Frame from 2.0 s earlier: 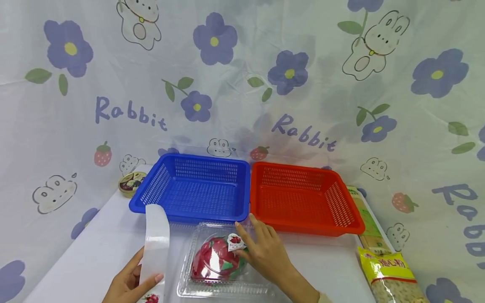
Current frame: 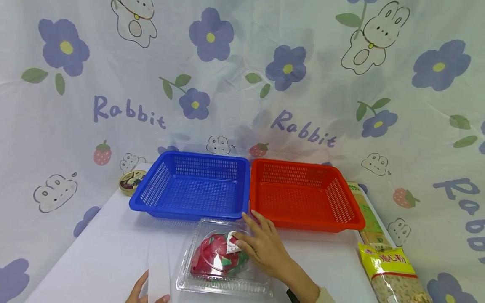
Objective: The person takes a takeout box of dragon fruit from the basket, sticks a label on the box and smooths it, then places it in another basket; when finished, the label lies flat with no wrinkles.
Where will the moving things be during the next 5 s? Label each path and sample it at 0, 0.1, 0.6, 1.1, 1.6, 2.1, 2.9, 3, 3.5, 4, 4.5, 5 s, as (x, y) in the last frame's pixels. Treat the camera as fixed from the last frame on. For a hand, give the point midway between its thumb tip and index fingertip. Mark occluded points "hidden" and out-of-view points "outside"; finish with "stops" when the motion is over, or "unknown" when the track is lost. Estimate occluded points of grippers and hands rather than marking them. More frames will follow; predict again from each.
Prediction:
right hand: (229, 242) (230, 240) (227, 245) (226, 250) (228, 258) (239, 279) (260, 263) (260, 265) (257, 269) stops

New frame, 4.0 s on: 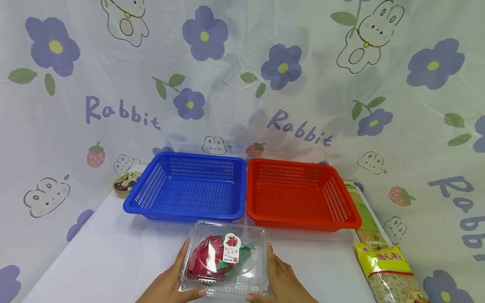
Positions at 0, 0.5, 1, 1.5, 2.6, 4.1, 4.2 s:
right hand: (253, 270) (254, 269) (254, 269) (254, 270) (258, 268) (262, 261) (263, 260)

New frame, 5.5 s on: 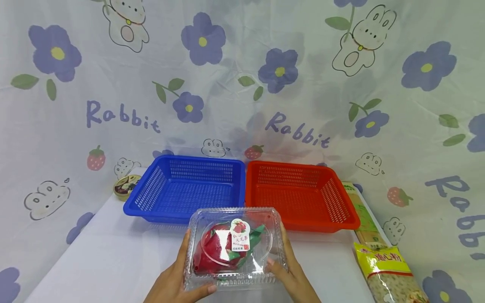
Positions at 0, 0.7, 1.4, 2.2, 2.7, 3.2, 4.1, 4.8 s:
clear plastic takeout box with dragon fruit: (236, 247) (239, 244) (242, 240) (247, 232) (249, 230) (251, 225) (256, 218) (259, 212)
white dragon fruit label sticker: (240, 235) (244, 231) (248, 227) (252, 220) (254, 218) (256, 214) (262, 207) (264, 201)
left hand: (196, 257) (202, 252) (206, 248) (210, 239) (213, 235) (215, 230) (220, 222) (223, 217)
right hand: (271, 242) (275, 237) (280, 232) (283, 225) (285, 223) (287, 219) (291, 213) (294, 208)

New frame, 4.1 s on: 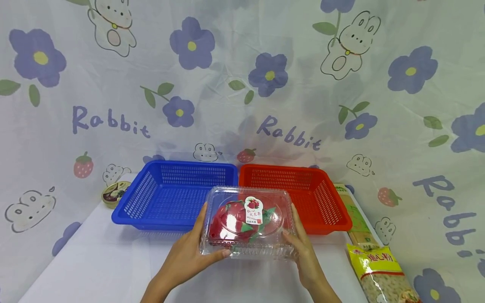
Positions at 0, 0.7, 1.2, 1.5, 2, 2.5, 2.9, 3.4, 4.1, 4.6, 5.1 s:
clear plastic takeout box with dragon fruit: (249, 222) (251, 216) (254, 213) (256, 210) (259, 206) (262, 204) (266, 201) (269, 200) (272, 197) (274, 196) (275, 194)
white dragon fruit label sticker: (254, 210) (257, 205) (259, 201) (261, 198) (264, 195) (267, 193) (271, 190) (275, 189) (277, 186) (279, 184) (279, 182)
left hand: (212, 227) (215, 222) (219, 217) (221, 214) (226, 210) (229, 210) (229, 214) (233, 217) (244, 220) (247, 216) (246, 215)
right hand: (284, 216) (286, 210) (288, 207) (290, 205) (293, 201) (296, 199) (299, 198) (303, 197) (306, 194) (307, 192) (305, 189)

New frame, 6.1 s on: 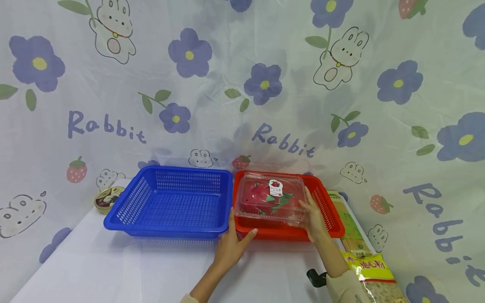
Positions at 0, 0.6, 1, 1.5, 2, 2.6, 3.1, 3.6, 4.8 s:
white dragon fruit label sticker: (276, 189) (276, 189) (277, 189) (275, 191) (275, 192) (274, 193) (275, 196) (276, 197) (279, 199)

